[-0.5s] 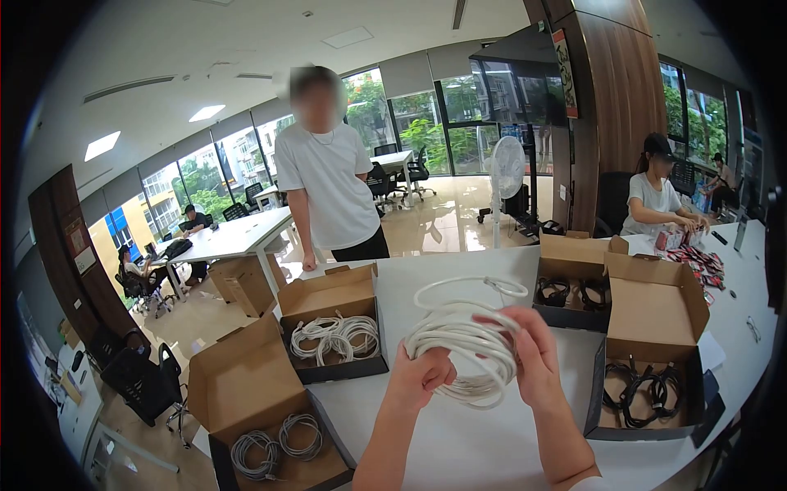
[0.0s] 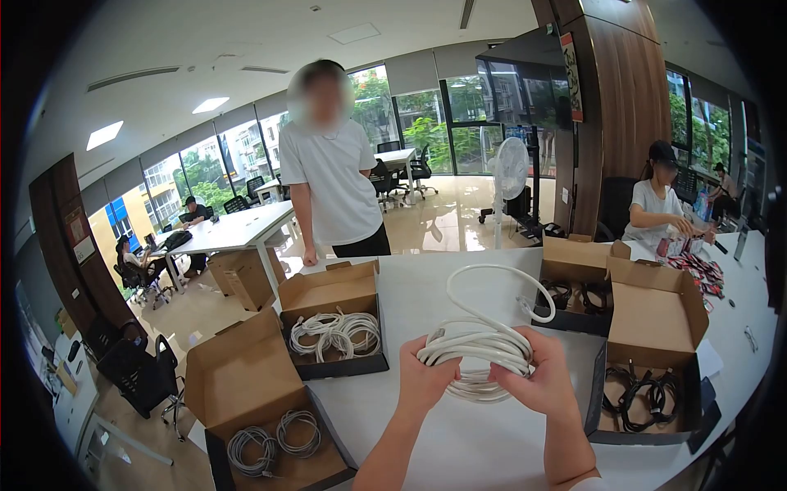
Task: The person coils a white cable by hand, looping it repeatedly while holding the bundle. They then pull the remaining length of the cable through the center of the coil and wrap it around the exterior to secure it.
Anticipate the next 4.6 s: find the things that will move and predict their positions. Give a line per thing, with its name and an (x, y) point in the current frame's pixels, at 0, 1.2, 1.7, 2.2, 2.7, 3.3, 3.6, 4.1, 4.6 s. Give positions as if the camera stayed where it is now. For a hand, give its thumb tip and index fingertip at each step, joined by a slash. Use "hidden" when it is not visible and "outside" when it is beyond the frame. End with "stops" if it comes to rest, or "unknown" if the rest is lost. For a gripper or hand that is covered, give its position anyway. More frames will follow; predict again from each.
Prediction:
large white cable coil: (477, 351) (471, 350) (476, 340) (475, 351) (474, 352) (480, 357) (487, 354) (507, 329) (513, 324)
left hand: (458, 353)/(458, 352) (448, 342)/(448, 324) (476, 337)/(463, 325) (471, 357)/(468, 326) (473, 356)/(470, 323) (479, 381)/(474, 318) (478, 375)/(454, 305) (497, 354)/(432, 307) (503, 353)/(503, 330)
right hand: (494, 372)/(494, 346) (482, 349)/(480, 347) (490, 331)/(489, 330) (490, 328)/(488, 328) (490, 332)/(487, 327) (499, 342)/(495, 336) (514, 342)/(506, 331) (538, 324)/(533, 305) (539, 326)/(543, 305)

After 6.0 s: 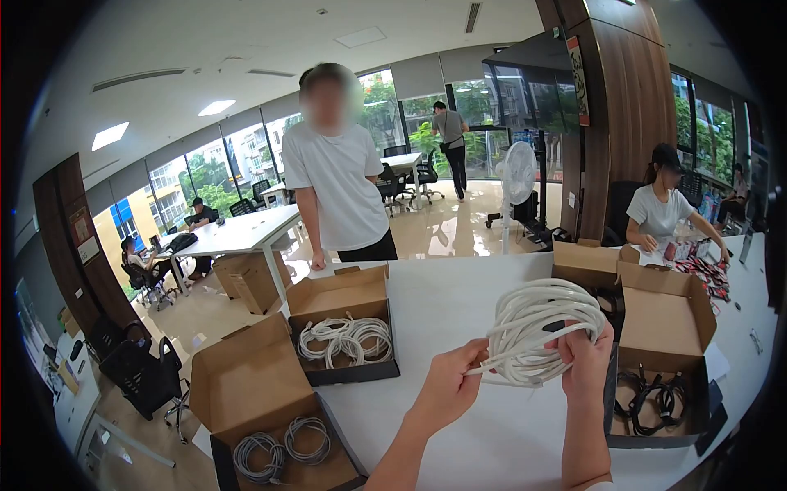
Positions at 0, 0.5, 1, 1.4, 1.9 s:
large white cable coil: (542, 330) (542, 339) (561, 340) (561, 314) (572, 303)
left hand: (477, 369)/(493, 348) (476, 374)/(494, 349) (515, 395)/(534, 356) (528, 387)/(543, 361) (560, 418)/(577, 400)
right hand: (568, 326)/(568, 316) (572, 335)/(570, 325) (591, 351)/(610, 330) (587, 311)/(587, 300) (598, 301)/(595, 288)

